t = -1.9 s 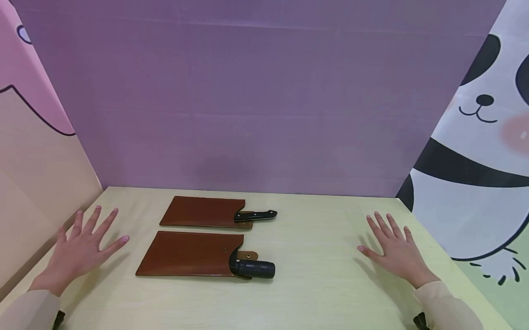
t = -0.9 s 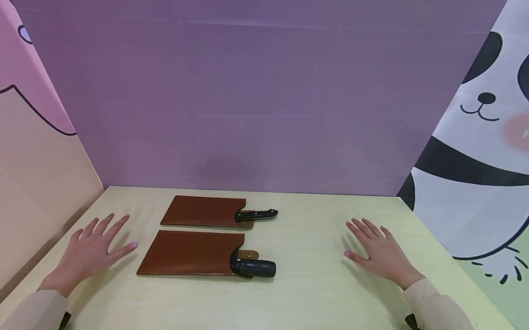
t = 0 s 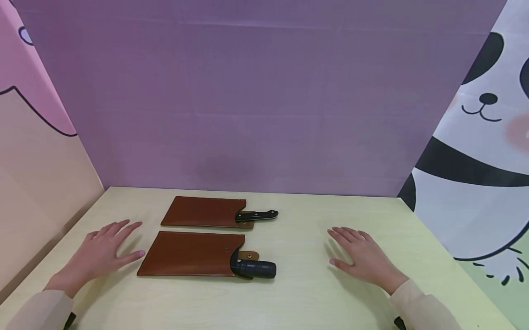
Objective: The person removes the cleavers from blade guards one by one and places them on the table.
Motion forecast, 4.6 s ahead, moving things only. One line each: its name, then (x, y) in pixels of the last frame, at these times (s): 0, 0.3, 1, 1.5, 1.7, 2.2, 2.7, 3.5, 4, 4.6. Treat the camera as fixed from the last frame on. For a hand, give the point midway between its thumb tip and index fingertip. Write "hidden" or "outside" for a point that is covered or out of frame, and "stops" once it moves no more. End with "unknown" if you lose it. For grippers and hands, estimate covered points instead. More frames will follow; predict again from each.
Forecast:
left hand: (158, 235) (163, 235) (177, 240) (189, 243) (193, 244) (202, 246) (208, 247) (211, 251) stops
right hand: (337, 242) (331, 244) (312, 252) (298, 257) (292, 260) (279, 264) (266, 262) (259, 264) stops

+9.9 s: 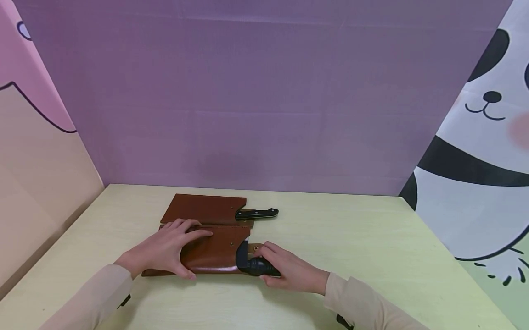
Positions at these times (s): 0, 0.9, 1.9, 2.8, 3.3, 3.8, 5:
black cleaver with thick round handle: (250, 264) (248, 263) (249, 261) (251, 259) (252, 258) (254, 258) (260, 258)
brown leather blade guard: (200, 250) (197, 250) (194, 251) (191, 251) (190, 251) (188, 251) (183, 252)
left hand: (218, 251) (215, 252) (211, 252) (208, 252) (206, 252) (204, 252) (201, 252)
right hand: (268, 264) (271, 265) (276, 265) (281, 265) (285, 265) (289, 266) (299, 268)

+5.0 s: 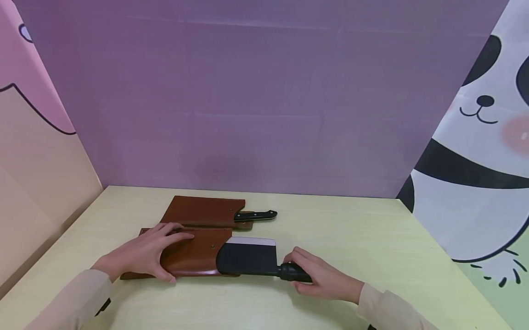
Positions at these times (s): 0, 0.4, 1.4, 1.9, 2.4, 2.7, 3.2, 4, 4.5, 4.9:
black cleaver with thick round handle: (258, 259) (260, 260) (266, 259) (269, 260) (272, 260) (275, 260) (280, 259) (292, 256) (301, 257) (310, 258)
brown leather blade guard: (182, 253) (180, 253) (177, 254) (176, 253) (175, 253) (174, 253) (171, 253) (174, 252) (178, 254) (181, 255)
left hand: (200, 253) (198, 254) (195, 255) (195, 254) (193, 254) (193, 254) (188, 254) (191, 253) (195, 255) (198, 255)
right hand: (297, 269) (300, 270) (306, 270) (311, 271) (314, 272) (316, 272) (322, 271) (334, 268) (343, 269) (351, 271)

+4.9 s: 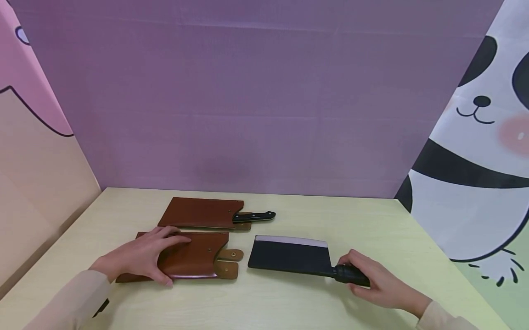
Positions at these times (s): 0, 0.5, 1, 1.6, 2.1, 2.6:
black cleaver with thick round handle: (308, 258) (317, 261) (322, 262) stops
right hand: (349, 271) (358, 274) (363, 275) stops

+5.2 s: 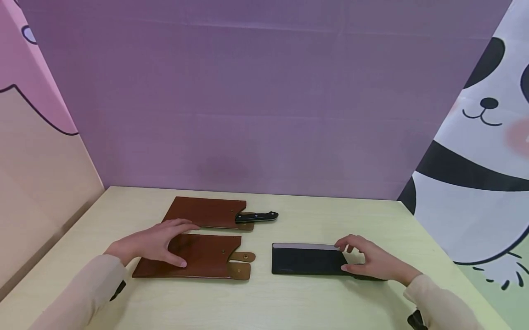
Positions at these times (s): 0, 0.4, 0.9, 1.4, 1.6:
left hand: (207, 243) (211, 238) (216, 234) (217, 228) (217, 224)
right hand: (346, 253) (330, 249) (311, 245) (298, 237) (293, 235)

